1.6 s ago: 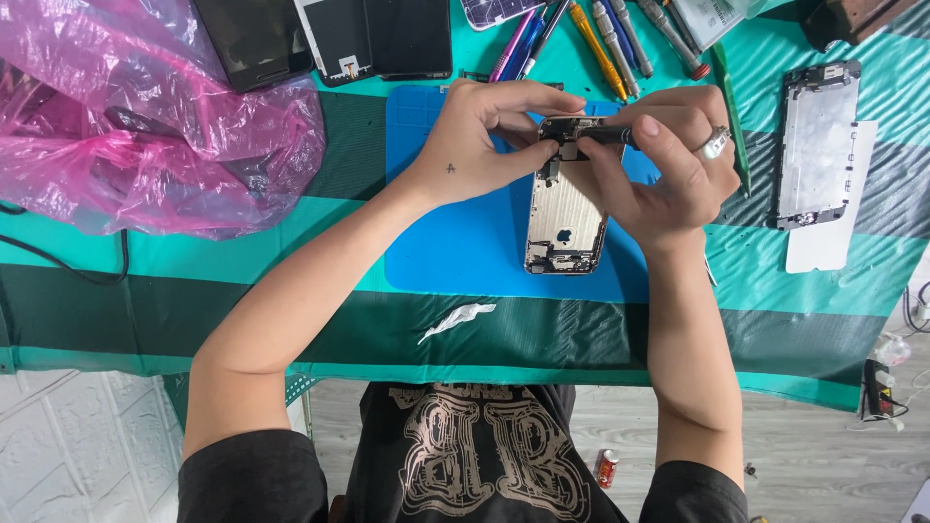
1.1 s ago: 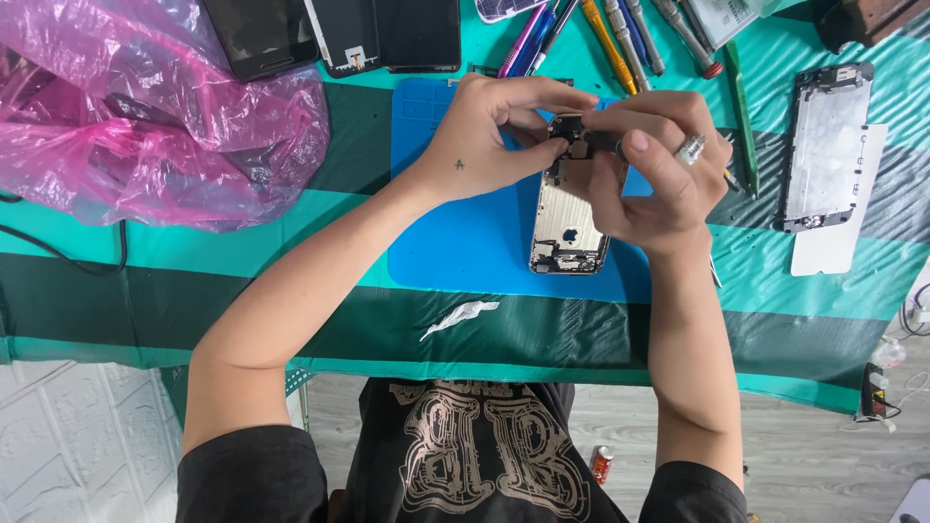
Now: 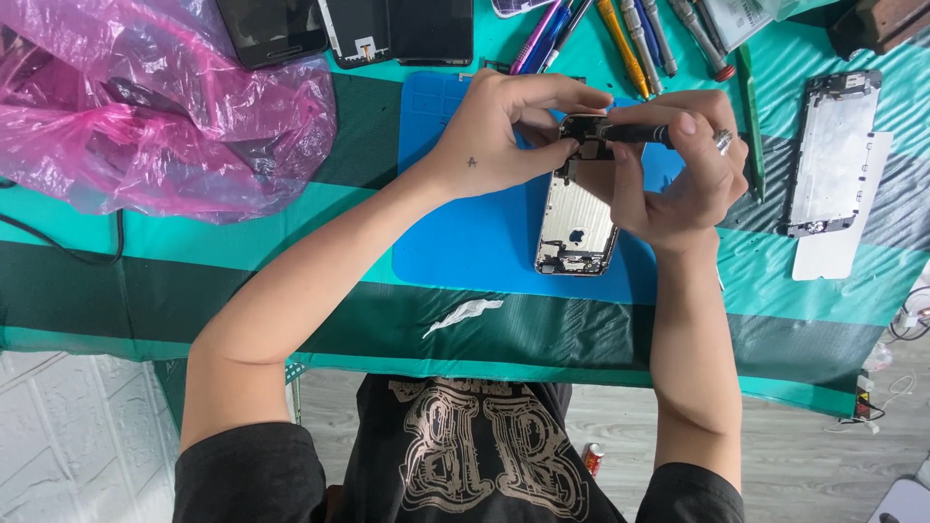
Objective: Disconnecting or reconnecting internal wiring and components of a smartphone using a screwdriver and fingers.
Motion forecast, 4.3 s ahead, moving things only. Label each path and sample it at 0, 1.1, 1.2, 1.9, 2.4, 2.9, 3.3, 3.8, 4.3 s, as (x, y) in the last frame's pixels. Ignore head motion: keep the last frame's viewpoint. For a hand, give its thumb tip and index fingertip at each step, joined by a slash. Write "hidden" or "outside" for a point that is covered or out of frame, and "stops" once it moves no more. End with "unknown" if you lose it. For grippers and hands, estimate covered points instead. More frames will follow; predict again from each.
open smartphone housing: (581, 198) (591, 196) (591, 197) (595, 201) stops
black and silver precision screwdriver: (634, 132) (730, 78) (732, 77) (769, 77) (734, 100) (692, 142) (679, 145) (675, 147) (683, 147)
small black phone component with flex cable: (587, 148) (597, 153) (597, 154) (600, 159) (603, 167) (605, 187) (591, 237) stops
left hand: (576, 139)/(607, 102) (582, 144)/(605, 108) (583, 146)/(605, 113) (577, 156)/(605, 125) (585, 160)/(608, 118) (592, 171)/(611, 113) (591, 171)/(611, 110) (591, 170)/(614, 113) (591, 160)/(610, 125)
right hand: (628, 134)/(675, 121) (734, 88)/(821, 26) (738, 89)/(821, 28) (762, 87)/(866, 38) (708, 122)/(833, 55) (671, 151)/(780, 123) (661, 153)/(760, 132) (652, 159)/(747, 137) (665, 156)/(771, 140)

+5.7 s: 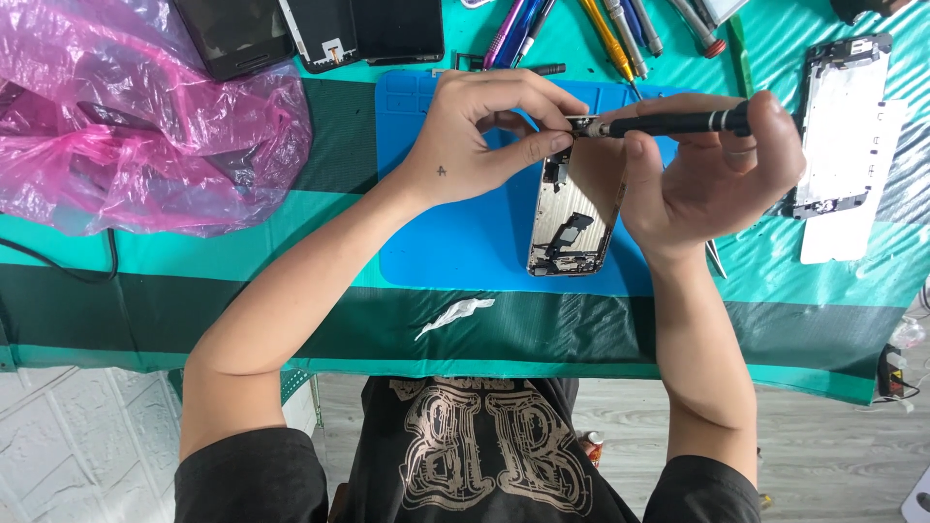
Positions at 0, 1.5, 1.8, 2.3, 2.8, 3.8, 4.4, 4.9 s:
black and silver precision screwdriver: (661, 125) (645, 135) (649, 129) (662, 116) (660, 117) (641, 133) (640, 135) (611, 154)
right hand: (649, 140)/(753, 111) (617, 146)/(728, 139) (619, 140)/(737, 124) (636, 114)/(760, 94) (636, 113)/(760, 93) (611, 143)/(725, 132) (614, 143)/(719, 134) (592, 151)/(647, 160)

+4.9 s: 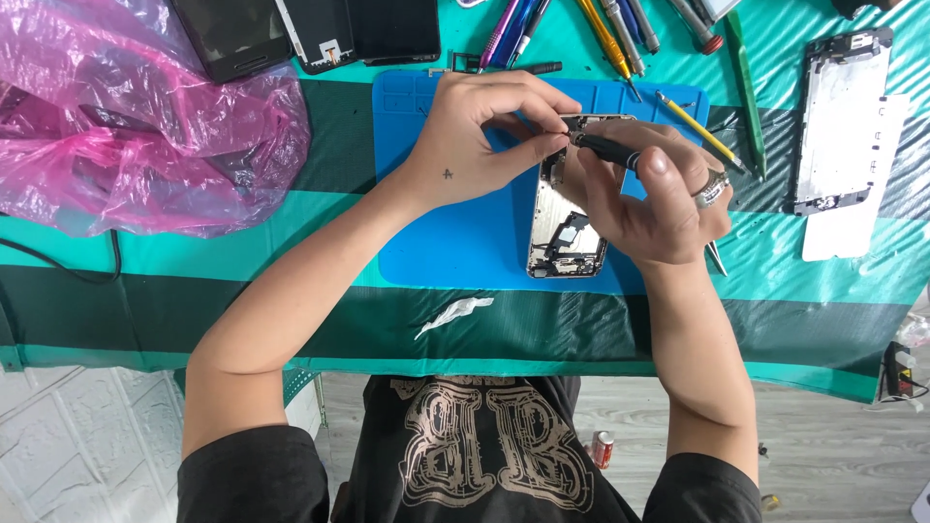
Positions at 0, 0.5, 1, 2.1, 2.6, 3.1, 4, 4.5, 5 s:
black and silver precision screwdriver: (609, 150) (621, 139) (632, 131) (641, 102) (629, 113) (585, 133) (580, 134) (572, 134) (563, 139)
left hand: (567, 140)/(567, 134) (571, 140)/(570, 131) (567, 151)/(579, 113) (570, 151)/(577, 113) (566, 149)/(578, 115) (567, 147)/(580, 112) (556, 144)/(576, 115) (558, 144)/(583, 111) (556, 142)/(585, 116)
right hand: (591, 147)/(644, 155) (608, 134)/(678, 139) (609, 130)/(696, 118) (613, 107)/(723, 78) (605, 115)/(705, 92) (583, 145)/(617, 133) (608, 131)/(606, 116) (578, 136)/(597, 130) (575, 137)/(586, 134)

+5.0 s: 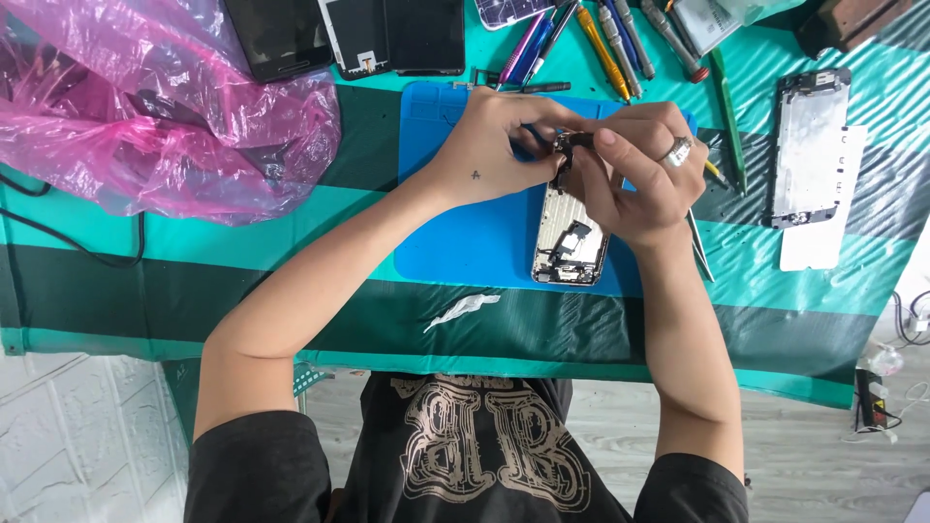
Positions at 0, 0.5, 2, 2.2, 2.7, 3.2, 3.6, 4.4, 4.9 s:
open smartphone housing: (575, 208) (576, 210) (577, 211) (579, 211) (580, 209) (581, 206) (580, 208) (578, 165) (579, 168)
black and silver precision screwdriver: (580, 139) (583, 140) (588, 140) (585, 140) (600, 139) (640, 76) (639, 74) (614, 199) (636, 185)
small black phone component with flex cable: (571, 240) (571, 240) (571, 240) (571, 240) (571, 240) (571, 240) (571, 240) (562, 201) (582, 197)
left hand: (567, 149)/(595, 125) (566, 152)/(594, 126) (569, 152)/(584, 124) (570, 148)/(596, 124) (567, 148)/(592, 125) (568, 146)/(587, 125) (564, 145)/(591, 124) (558, 100)/(559, 69) (560, 102)/(564, 71)
right hand: (588, 141)/(602, 133) (575, 142)/(608, 131) (601, 140)/(612, 129) (566, 140)/(604, 130) (573, 134)/(617, 128) (652, 107)/(669, 114) (642, 79)/(631, 62) (574, 215)/(562, 180) (589, 205)/(603, 191)

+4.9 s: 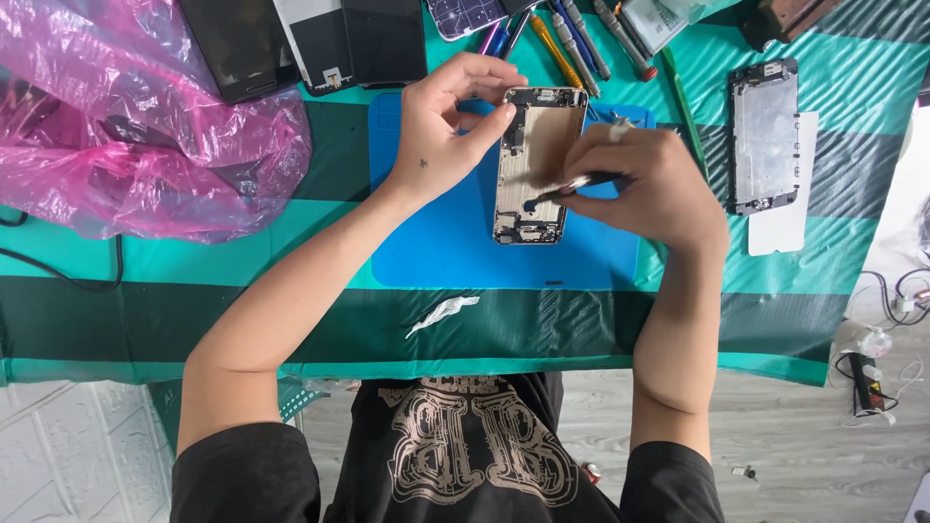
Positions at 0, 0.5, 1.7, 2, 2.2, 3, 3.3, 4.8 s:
black and silver precision screwdriver: (596, 179) (622, 135) (654, 124) (625, 117) (618, 125) (589, 148) (577, 170) (590, 187)
small black phone component with flex cable: (549, 195) (563, 117) (579, 119) (595, 115) (583, 135) (550, 124) (547, 135) (538, 131)
left hand: (515, 104)/(516, 75) (513, 104)/(521, 93) (518, 109)/(523, 95) (517, 109)/(524, 94) (517, 109)/(525, 97) (519, 112)/(524, 100) (514, 112)/(524, 101) (523, 127)/(521, 101)
right hand: (554, 201)/(564, 187) (549, 139)/(565, 119) (605, 124)/(601, 122) (583, 125)/(594, 102) (567, 152)/(599, 107) (546, 131)/(571, 136) (544, 140)/(552, 147) (581, 135)/(560, 149)

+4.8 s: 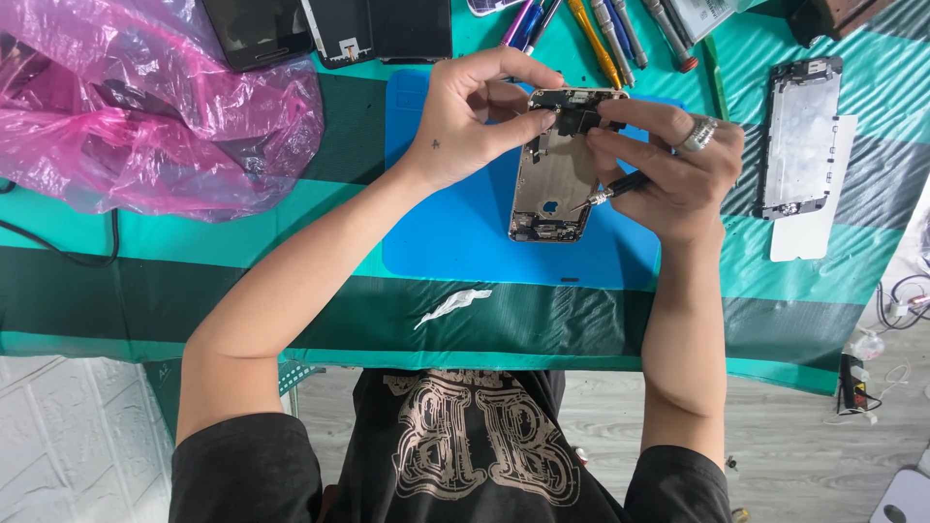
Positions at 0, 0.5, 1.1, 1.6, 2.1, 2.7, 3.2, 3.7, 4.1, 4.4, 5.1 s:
black and silver precision screwdriver: (623, 185) (615, 185) (602, 192) (602, 190) (593, 220) (580, 184) (582, 173) (666, 138) (604, 134) stops
small black phone component with flex cable: (575, 122) (568, 124) (565, 126) (566, 124) (538, 194) (533, 222) stops
right hand: (619, 128)/(594, 142) (628, 144)/(587, 147) (612, 139)/(580, 138) (599, 140)/(580, 141) (555, 196)/(559, 200) (534, 150)/(551, 153) (533, 153)/(562, 147) (633, 128)/(637, 118) (589, 129)/(589, 118) stops

